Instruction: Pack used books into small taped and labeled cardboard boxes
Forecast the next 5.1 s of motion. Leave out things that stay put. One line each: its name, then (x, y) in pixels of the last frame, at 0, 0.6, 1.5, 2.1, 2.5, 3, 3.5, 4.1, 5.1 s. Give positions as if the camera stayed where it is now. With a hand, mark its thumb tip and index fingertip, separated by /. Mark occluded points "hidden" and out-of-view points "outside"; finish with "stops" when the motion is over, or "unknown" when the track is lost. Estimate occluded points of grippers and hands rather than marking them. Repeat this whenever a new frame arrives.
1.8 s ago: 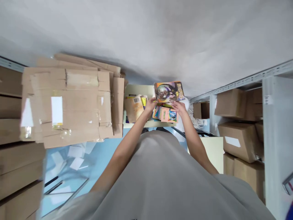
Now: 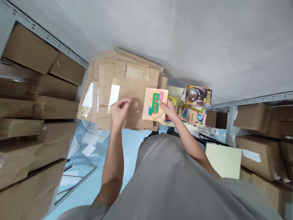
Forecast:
tan book with green title: (155, 105) (157, 103) (164, 105) (167, 106) stops
small pink book with blue picture: (196, 118) (196, 118) (196, 118) (196, 116) (200, 118) (219, 125) (238, 158) (263, 211) outside
left hand: (129, 100)/(131, 101) (131, 101)/(132, 101) (140, 99)/(140, 100) (180, 112)/(179, 113) (195, 113)/(190, 115) (212, 123)/(203, 124) (220, 147)/(214, 144) (249, 203)/(241, 187) outside/(255, 212)

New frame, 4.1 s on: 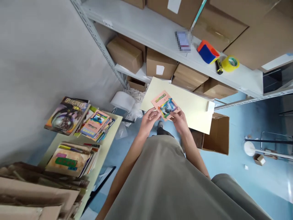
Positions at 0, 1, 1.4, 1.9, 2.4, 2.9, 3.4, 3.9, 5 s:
small pink book with blue picture: (165, 106) (197, 88) (209, 90) (195, 86) (188, 87) (186, 88) (191, 90) (194, 91) (185, 95)
left hand: (161, 113)/(158, 108) (192, 95)/(186, 97) (198, 100)/(195, 95) (188, 94)/(183, 95) (185, 95)/(183, 91) (183, 93)/(179, 95) (184, 93)/(176, 91) (185, 93)/(183, 96) (180, 93)/(176, 96)
right hand: (170, 111)/(171, 108) (197, 97)/(193, 93) (205, 96)/(197, 99) (201, 92)/(197, 89) (189, 92)/(185, 93) (192, 92)/(187, 91) (195, 91)/(189, 94) (197, 92)/(193, 95) (186, 95)/(185, 97)

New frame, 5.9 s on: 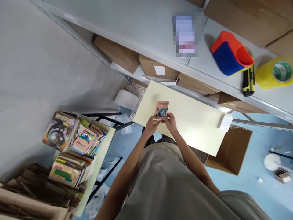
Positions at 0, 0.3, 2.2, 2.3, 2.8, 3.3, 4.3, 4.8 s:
small pink book with blue picture: (161, 110) (156, 95) hidden hidden (154, 95) stops
white foam wrapping sheet: hidden hidden (153, 105) (152, 105) (139, 101) (113, 92) (165, 93) (182, 120)
left hand: (159, 120)/(156, 114) (147, 112)/(146, 108) (152, 107)/(151, 106) (152, 107)/(151, 106) (139, 105)/(139, 105) (98, 101)/(101, 96) (154, 142)/(154, 130) (199, 136)/(207, 133)
right hand: (163, 113)/(165, 115) (156, 99)/(159, 102) (153, 99)/(154, 100) (154, 99)/(154, 100) (143, 100)/(144, 98) (100, 81)/(110, 84) (173, 74)/(171, 77) (232, 125)/(218, 121)

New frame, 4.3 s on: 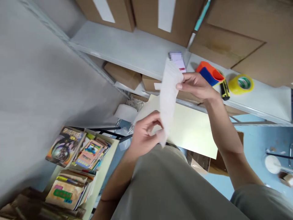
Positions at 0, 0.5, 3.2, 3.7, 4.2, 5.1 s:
small pink book with blue picture: (155, 107) (155, 107) (185, 122) (189, 132) stops
white foam wrapping sheet: (168, 101) (182, 126) (170, 128) (174, 129) (174, 128) (189, 129)
left hand: (168, 130)/(167, 122) (199, 139)/(205, 135) (182, 119)/(178, 121) (187, 130)/(185, 131) stops
right hand: (177, 87)/(174, 89) (223, 124)/(213, 123) (177, 128)/(178, 129) (203, 137)/(203, 137) (203, 137)/(202, 138) (194, 131)/(193, 129)

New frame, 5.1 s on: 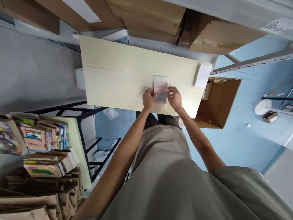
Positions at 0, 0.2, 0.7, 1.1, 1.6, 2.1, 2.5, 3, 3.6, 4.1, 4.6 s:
small pink book with blue picture: (160, 92) (161, 91) (163, 86) (165, 86) (154, 89) (150, 90) (146, 91) stops
white foam wrapping sheet: (160, 90) (161, 89) (162, 83) (162, 84) (153, 89) (149, 90) (145, 91) stops
yellow and black utility knife: outside outside outside outside outside outside outside outside (184, 46) (153, 85) (141, 83)
left hand: (156, 94)/(155, 92) (156, 93)/(156, 92) (169, 101)/(166, 92) (162, 100)/(162, 91) (151, 99)/(153, 104) (152, 104)/(151, 107) (141, 91)/(138, 98) outside (137, 89)/(137, 87) (137, 94)/(140, 88) (130, 86)/(139, 79)
right hand: (167, 92)/(165, 89) (167, 88)/(169, 88) (166, 87)/(168, 91) (161, 92)/(156, 91) (156, 84)/(156, 78) (151, 81)/(151, 76) (154, 82)/(153, 76) outside (180, 52)/(189, 39) (151, 92)/(153, 88) (139, 87)/(143, 78)

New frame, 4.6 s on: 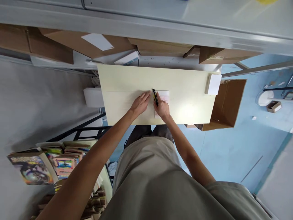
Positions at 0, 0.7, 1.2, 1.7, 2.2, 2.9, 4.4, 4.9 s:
small pink book with blue picture: (164, 101) (164, 101) (164, 101) (164, 101) (164, 101) (164, 102) (184, 103) (145, 100)
white foam wrapping sheet: (163, 100) (163, 100) (163, 100) (163, 100) (163, 100) (163, 100) (182, 102) (145, 100)
yellow and black utility knife: (155, 97) (155, 107) (160, 125) (193, 77) outside stops
left hand: (146, 102)/(153, 93) (148, 103)/(153, 93) (151, 103)/(153, 93) (184, 97)/(185, 73) (168, 91)/(166, 73) (165, 112)/(162, 105) (172, 117)/(159, 100) (134, 111)/(130, 100)
right hand: (155, 102)/(157, 92) (157, 113)/(156, 104) (162, 130)/(160, 120) (192, 85)/(195, 60) (234, 42)/outside (164, 108)/(166, 107) (209, 112)/(185, 108) (155, 103)/(153, 90)

